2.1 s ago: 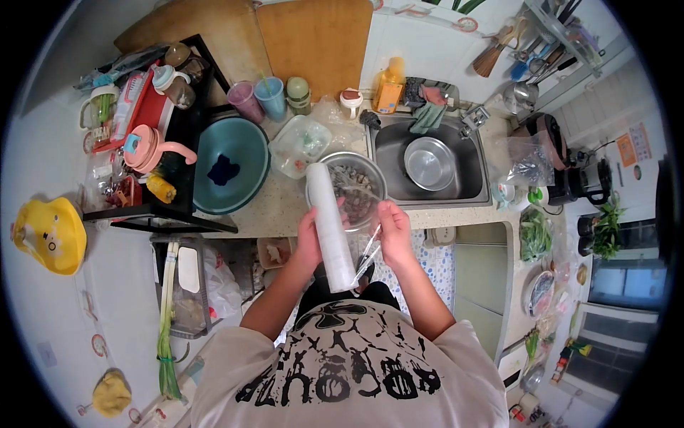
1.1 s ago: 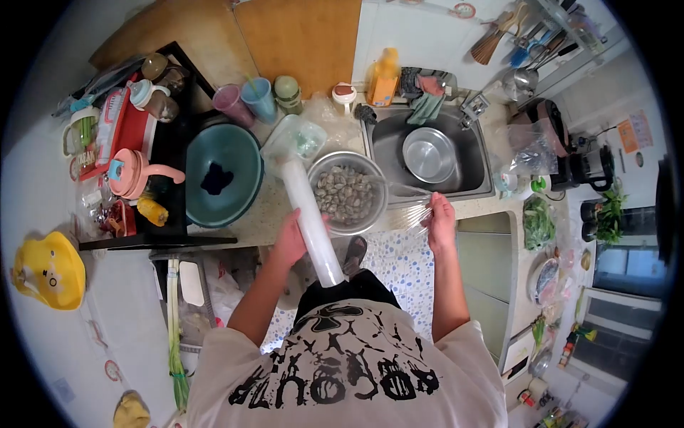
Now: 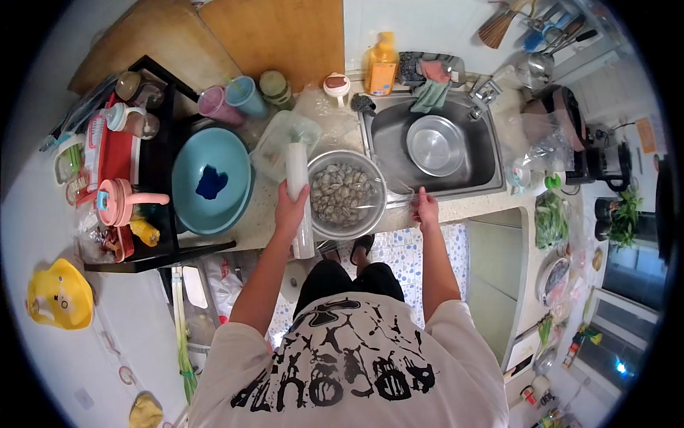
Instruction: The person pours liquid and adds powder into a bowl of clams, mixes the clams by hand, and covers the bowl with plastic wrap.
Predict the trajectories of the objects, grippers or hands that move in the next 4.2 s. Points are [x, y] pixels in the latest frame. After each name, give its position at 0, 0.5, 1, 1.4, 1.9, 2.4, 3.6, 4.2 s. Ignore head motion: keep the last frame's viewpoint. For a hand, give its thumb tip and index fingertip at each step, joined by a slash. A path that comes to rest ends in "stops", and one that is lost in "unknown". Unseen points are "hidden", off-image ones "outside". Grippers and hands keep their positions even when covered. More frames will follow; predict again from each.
white plastic wrap roll: [299, 200] [296, 203] [292, 210] [287, 207] [303, 218] [322, 211] hidden hidden
steel bowl of clams: [344, 195] [342, 195] [345, 203] [351, 205] [375, 210] [379, 215] [332, 212] [318, 213]
clear plastic wrap sheet: [363, 199] [344, 195] [342, 200] [346, 205] [365, 209] [376, 214] [332, 210] [319, 212]
left hand: [307, 186]/[290, 179] [299, 186]/[291, 183] [293, 195]/[290, 191] [297, 200]/[290, 191] [287, 201]/[307, 202] [327, 199]/[318, 183] [284, 206]/[301, 205] [267, 204]/[287, 204]
right hand: [420, 186]/[418, 195] [380, 182]/[373, 183] [385, 202]/[374, 198] [392, 212]/[389, 199] [422, 217]/[409, 210] [427, 226]/[414, 217] [353, 218]/[350, 209] [349, 218]/[343, 210]

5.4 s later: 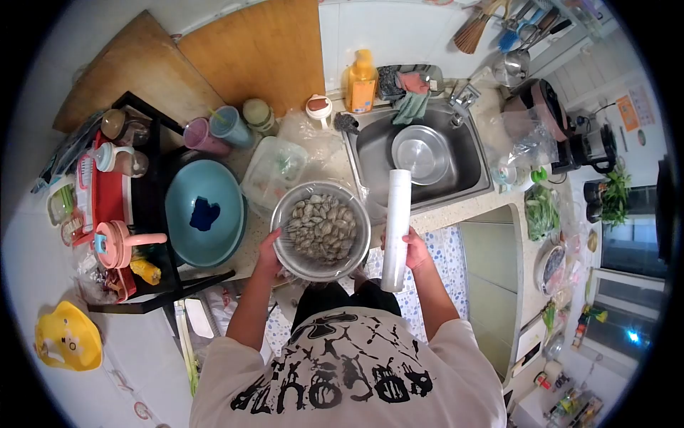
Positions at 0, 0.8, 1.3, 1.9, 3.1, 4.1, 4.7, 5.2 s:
white plastic wrap roll: [397, 230] [379, 230] [376, 228] [388, 229] [363, 290] [314, 250] [241, 277] [235, 254]
left hand: [277, 228]/[293, 226] [294, 225]/[302, 222] [359, 251]/[354, 216] [372, 253]/[365, 204] [370, 239]/[366, 207] [338, 294]/[323, 239] [273, 266]/[253, 252] [263, 250]/[254, 249]
right hand: [403, 238]/[389, 223] [372, 232]/[379, 213] [366, 228]/[373, 212] [379, 230]/[379, 215] [361, 336]/[341, 286] [314, 277]/[309, 238] [256, 282]/[240, 241] [367, 207]/[375, 193]

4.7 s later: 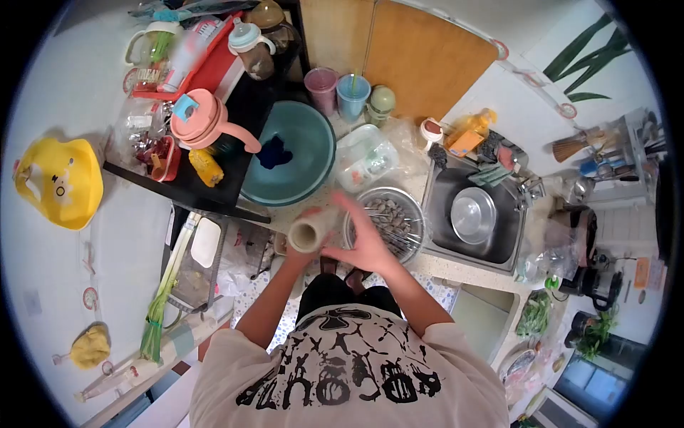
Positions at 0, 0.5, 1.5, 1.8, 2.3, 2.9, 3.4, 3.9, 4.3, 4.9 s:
white plastic wrap roll: [312, 230] [306, 207] stops
left hand: [330, 237]/[319, 214] [323, 217]/[313, 212] [389, 193]/[386, 184] [397, 187]/[392, 185] [377, 209]/[378, 191] [359, 216]/[359, 204] [369, 202]/[368, 198] [365, 194]/[362, 211] [374, 200]/[369, 202] [350, 217]/[348, 215]
right hand: [335, 243]/[345, 199] [425, 233]/[436, 225] [408, 202]/[411, 191] [402, 194]/[401, 188] [414, 203]/[411, 201] [430, 235]/[424, 234] [423, 222]/[428, 210] [431, 223]/[423, 226] [430, 223]/[427, 224] [429, 228]/[430, 229]

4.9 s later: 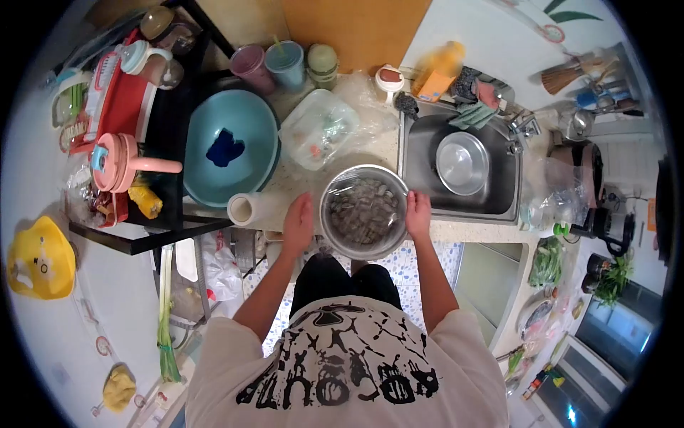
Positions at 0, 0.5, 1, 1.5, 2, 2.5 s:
clear plastic wrap sheet: [364, 211] [360, 213] [367, 219] [367, 224] [370, 223] [366, 209]
left hand: [311, 202]/[312, 197] [312, 220]/[314, 222] [324, 210]/[325, 207] [321, 216]/[328, 213] [323, 215]/[326, 215] [318, 204]/[322, 207]
right hand: [408, 193]/[411, 192] [330, 191]/[327, 178] [335, 187]/[337, 183] [344, 182]/[351, 178] [419, 218]/[412, 212] [414, 203]/[405, 196]

